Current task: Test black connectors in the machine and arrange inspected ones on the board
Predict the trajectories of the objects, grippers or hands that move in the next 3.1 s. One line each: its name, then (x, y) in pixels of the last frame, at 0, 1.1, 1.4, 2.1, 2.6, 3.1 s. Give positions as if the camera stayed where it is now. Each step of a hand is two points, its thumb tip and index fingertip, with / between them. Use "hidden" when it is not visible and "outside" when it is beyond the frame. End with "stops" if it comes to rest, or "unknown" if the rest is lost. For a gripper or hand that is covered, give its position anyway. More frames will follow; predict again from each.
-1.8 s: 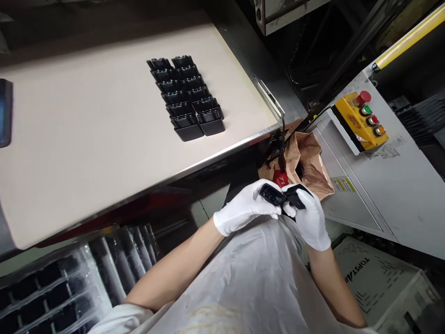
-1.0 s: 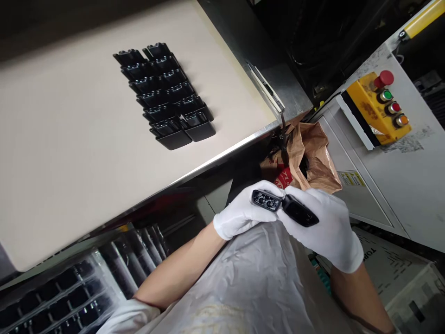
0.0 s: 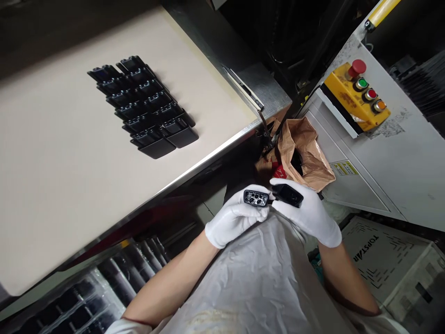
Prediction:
black plastic connector: (256, 198) (250, 201) (58, 168) (89, 55) (90, 55) (84, 54)
black plastic connector: (287, 195) (285, 202) (263, 164) (107, 43) stops
left hand: (261, 216)/(267, 194) (263, 219)/(255, 180) (38, 172)/(57, 145) outside/(64, 16) outside/(63, 24) outside/(52, 15)
right hand: (273, 200)/(270, 181) (279, 211)/(281, 183) (249, 170)/(251, 145) outside/(62, 18) outside/(78, 18) outside/(88, 14)

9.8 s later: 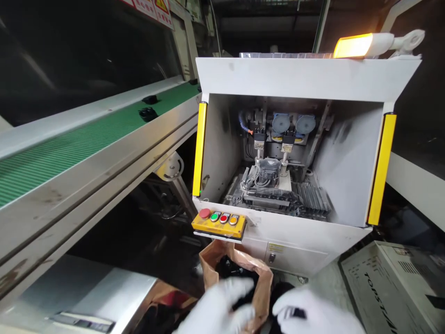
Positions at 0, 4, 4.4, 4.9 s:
left hand: (258, 305)/(256, 296) outside unknown

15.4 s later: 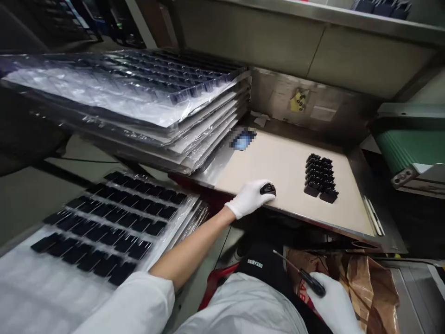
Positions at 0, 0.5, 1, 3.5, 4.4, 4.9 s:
black plastic connector: (268, 189) (219, 234) (226, 232) hidden hidden hidden
black air blow gun: (311, 281) (280, 256) (278, 254) (361, 274) hidden hidden
left hand: (273, 197)/(270, 190) (227, 238)/(225, 232) (224, 239)/(233, 224) (199, 232)/(204, 220) (295, 187)/(290, 187) (296, 164)/(289, 163)
right hand: (310, 285)/(305, 282) (278, 261)/(284, 269) (275, 258)/(280, 267) (374, 260)/(369, 258) (299, 292)/(296, 292) (350, 234)/(342, 227)

